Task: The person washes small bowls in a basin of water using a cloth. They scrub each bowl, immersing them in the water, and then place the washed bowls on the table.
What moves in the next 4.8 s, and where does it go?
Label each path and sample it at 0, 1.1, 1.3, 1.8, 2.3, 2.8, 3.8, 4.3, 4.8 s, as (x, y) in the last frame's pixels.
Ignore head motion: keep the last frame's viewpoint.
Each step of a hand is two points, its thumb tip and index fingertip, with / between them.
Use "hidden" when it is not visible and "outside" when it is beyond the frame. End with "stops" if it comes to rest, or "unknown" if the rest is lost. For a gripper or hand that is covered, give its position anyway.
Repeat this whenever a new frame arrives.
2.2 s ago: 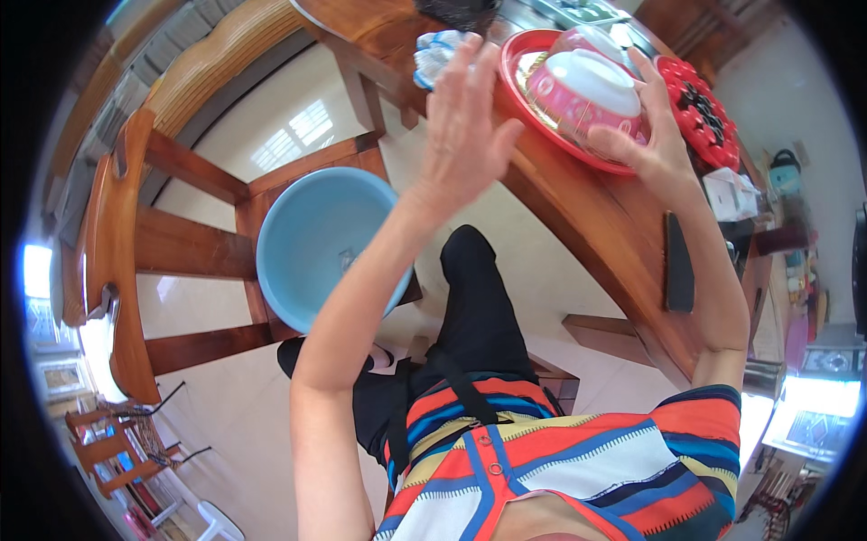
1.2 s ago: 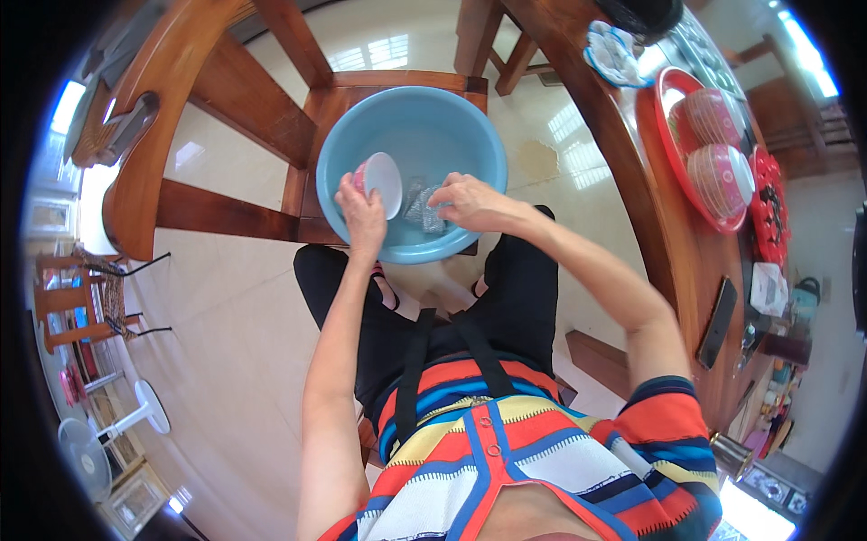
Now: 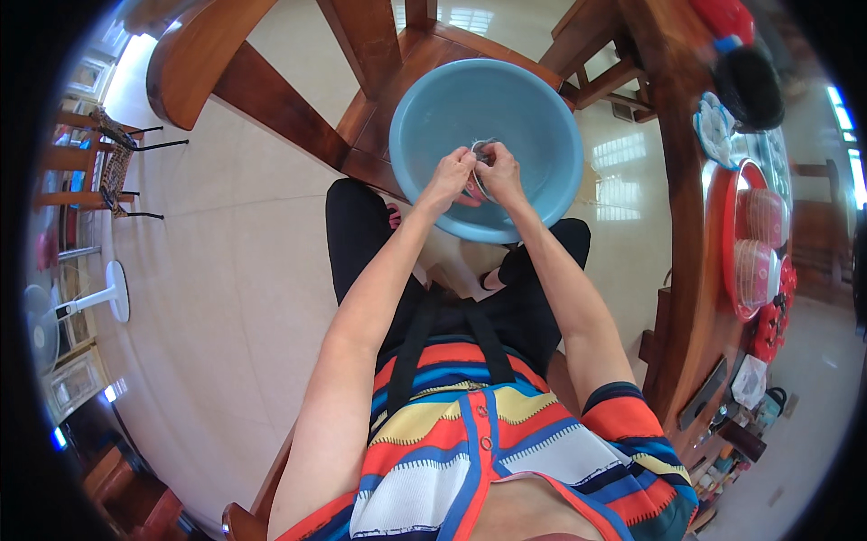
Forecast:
grey dishcloth: (482, 151) (473, 169) (489, 183) (486, 179) (474, 158) (504, 165) (493, 162) (476, 161) (465, 169)
left hand: (472, 153)/(479, 158) (466, 154)/(472, 154) (470, 154)/(473, 151) (470, 156)/(466, 148) (476, 174)/(478, 156) (477, 178)/(484, 144) (464, 164)/(469, 142) (464, 170)/(472, 150) (468, 170)/(471, 154)
right hand: (478, 160)/(476, 151) (470, 171)/(463, 168) (495, 185)/(488, 180) (490, 187)/(483, 188) (476, 165)/(477, 145) (506, 158)/(506, 154) (500, 150)/(503, 148) (481, 158)/(487, 155) (473, 163)/(474, 162)

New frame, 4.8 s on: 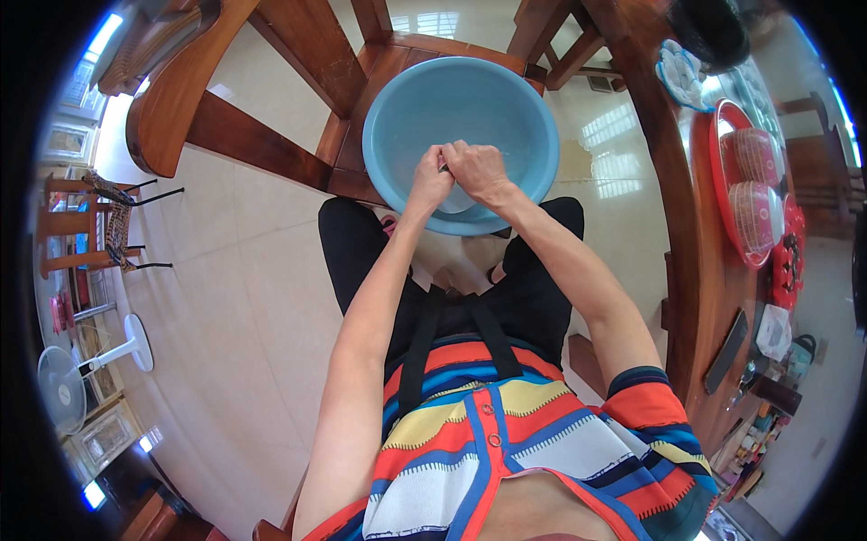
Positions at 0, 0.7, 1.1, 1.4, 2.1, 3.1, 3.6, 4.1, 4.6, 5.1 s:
small pink and white bowl: (455, 187) (459, 185) (440, 148) (428, 103) (441, 111) (433, 146) stops
stack of pink and white bowls: (756, 216) (756, 216) (756, 216) (756, 216) (756, 216) (756, 216) (756, 216) (754, 216) (762, 217) (780, 211)
grey dishcloth: (446, 166) (461, 162) (490, 166) (496, 172) (494, 169) (488, 173) stops
left hand: (450, 167)/(451, 151) (450, 167)/(454, 151) (427, 153)/(418, 130) (427, 116)/(406, 94) (428, 121)/(394, 104) (597, 156)/(610, 138) (719, 231)/(740, 219) (732, 248)/(731, 215) (728, 250)/(729, 220) (724, 221)/(719, 210)
right hand: (453, 159)/(454, 157) (471, 158)/(472, 152) (499, 168)/(498, 162) (498, 176)/(498, 165) (496, 175)/(499, 168) (584, 249)/(595, 232) (803, 236)/(779, 228) (790, 208)/(761, 203) (794, 210)/(774, 198) (784, 223)/(809, 195)

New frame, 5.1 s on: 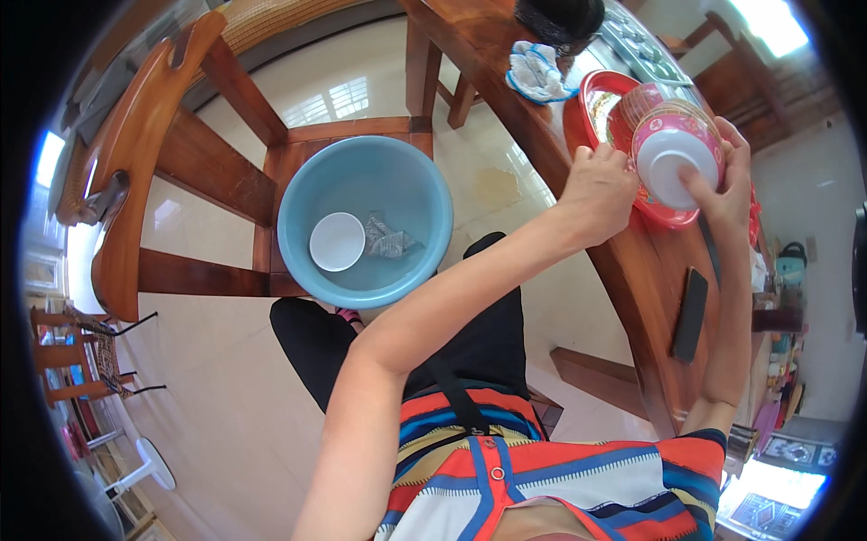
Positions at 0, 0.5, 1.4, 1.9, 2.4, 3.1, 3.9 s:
small pink and white bowl: (673, 141) (402, 205) (258, 191) (295, 182) (294, 187) (283, 183) (380, 262)
small pink and white bowl: hidden hidden (264, 201) (297, 191) stops
stack of pink and white bowls: (676, 158) (411, 238) (277, 208) (303, 201) hidden hidden hidden
light blue plastic basin: (364, 220) (364, 220) (376, 232) (386, 242) (372, 242) (371, 238) (377, 236)
left hand: (628, 195)/(619, 187) (386, 218)/(404, 208) (263, 212)/(260, 197) (292, 196)/(281, 194) (275, 202)/(269, 198) (260, 183)/(254, 179) (366, 283)/(367, 261)
right hand: (686, 167)/(708, 121) (429, 265)/(376, 283) (413, 310)/(413, 306) (421, 322)/(417, 315) (395, 325)/(393, 319) (384, 324)/(382, 317) (389, 266)/(382, 243)

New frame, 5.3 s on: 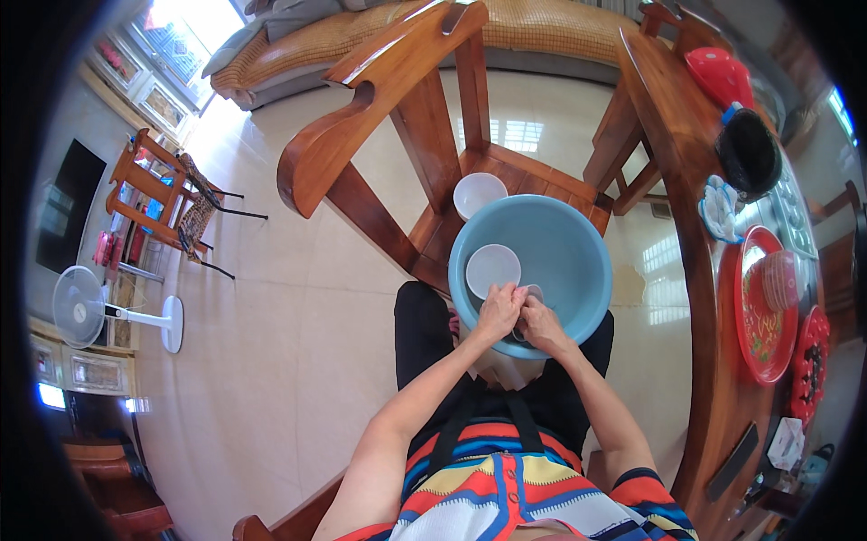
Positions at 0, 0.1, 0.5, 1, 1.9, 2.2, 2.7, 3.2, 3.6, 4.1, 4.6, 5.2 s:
small pink and white bowl: (526, 308) (527, 309) (525, 310) (528, 302) (536, 297) (537, 319) (526, 305) (517, 307) (516, 300) (517, 302) (517, 298) (508, 296)
grey dishcloth: hidden hidden hidden (526, 284) (535, 304) (527, 289) (542, 288) stops
right hand: (519, 324)/(513, 312) (522, 317)/(519, 304) (518, 298)/(519, 287) (527, 294)/(523, 282) (544, 311)/(542, 298) (538, 295)/(536, 281) (546, 288)/(545, 281) (539, 289)/(538, 287) (545, 291)/(543, 288) (542, 294)/(541, 288) (541, 291)/(542, 291) (538, 297)/(536, 294)

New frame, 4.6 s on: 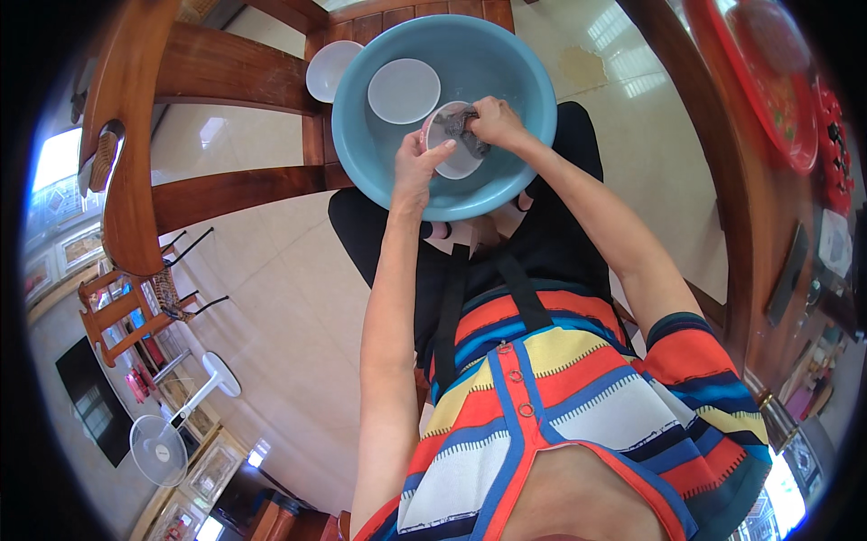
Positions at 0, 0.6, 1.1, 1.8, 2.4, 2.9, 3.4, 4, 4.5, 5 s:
small pink and white bowl: (454, 139) (442, 144) (406, 90) (426, 85) (418, 80) stops
small pink and white bowl: (335, 70) (335, 70) (335, 70) (335, 70) (332, 74) (332, 73) (375, 129) (449, 149) stops
grey dishcloth: (466, 131) (459, 131) (445, 137) (444, 128) (446, 129) (450, 132) (445, 127) (447, 131) (444, 145) (454, 161)
left hand: (451, 143)/(435, 132) (446, 146)/(419, 129) (372, 93)/(377, 94) (395, 91)/(379, 109) (325, 88)/(312, 99) (314, 97)/(306, 90) (340, 137)/(337, 117) (424, 134)/(416, 128) (418, 128)/(429, 121) (425, 129)/(429, 122)
right hand: (471, 121)/(473, 120) (472, 128)/(468, 126) (473, 129)/(467, 130) (468, 126)/(464, 118) (466, 131)/(463, 126) (468, 133)/(464, 128) (467, 129)/(463, 120) (453, 148)/(446, 124) (465, 167)/(440, 165) (460, 169)/(455, 168)

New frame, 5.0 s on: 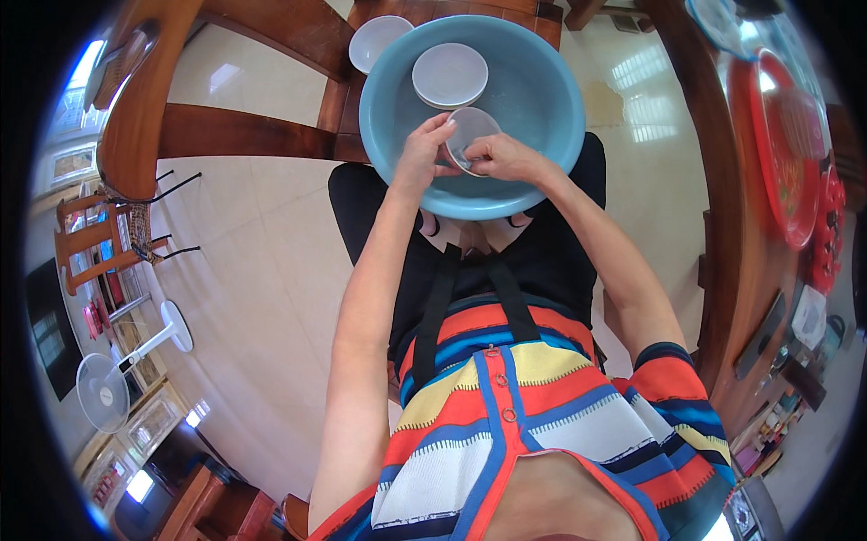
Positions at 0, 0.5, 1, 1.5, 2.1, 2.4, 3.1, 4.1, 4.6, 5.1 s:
small pink and white bowl: (470, 142) (481, 162) (477, 154) (477, 157) (480, 156) (473, 140) (476, 138) (490, 144) (479, 134) (478, 134)
grey dishcloth: (470, 161) (462, 133) (485, 126) (485, 126) (488, 123) (487, 130) hidden (492, 126) (496, 98) (494, 118)
left hand: (452, 122)/(456, 116) (472, 147)/(476, 135) (481, 139)/(471, 125) (478, 136)/(467, 132) (470, 125)/(461, 132) (458, 118)/(457, 123) (464, 124)/(464, 126) (484, 144)/(478, 126) (480, 153)/(478, 142) (480, 145)/(479, 131)
right hand: (474, 170)/(469, 168) (471, 142)/(466, 130) (492, 123)/(490, 111) (490, 125)/(488, 113) (496, 123)/(494, 111) (497, 140)/(500, 130) (477, 142)/(465, 124) (498, 132)/(488, 125) (497, 98)/(495, 92) (488, 112)/(484, 101)

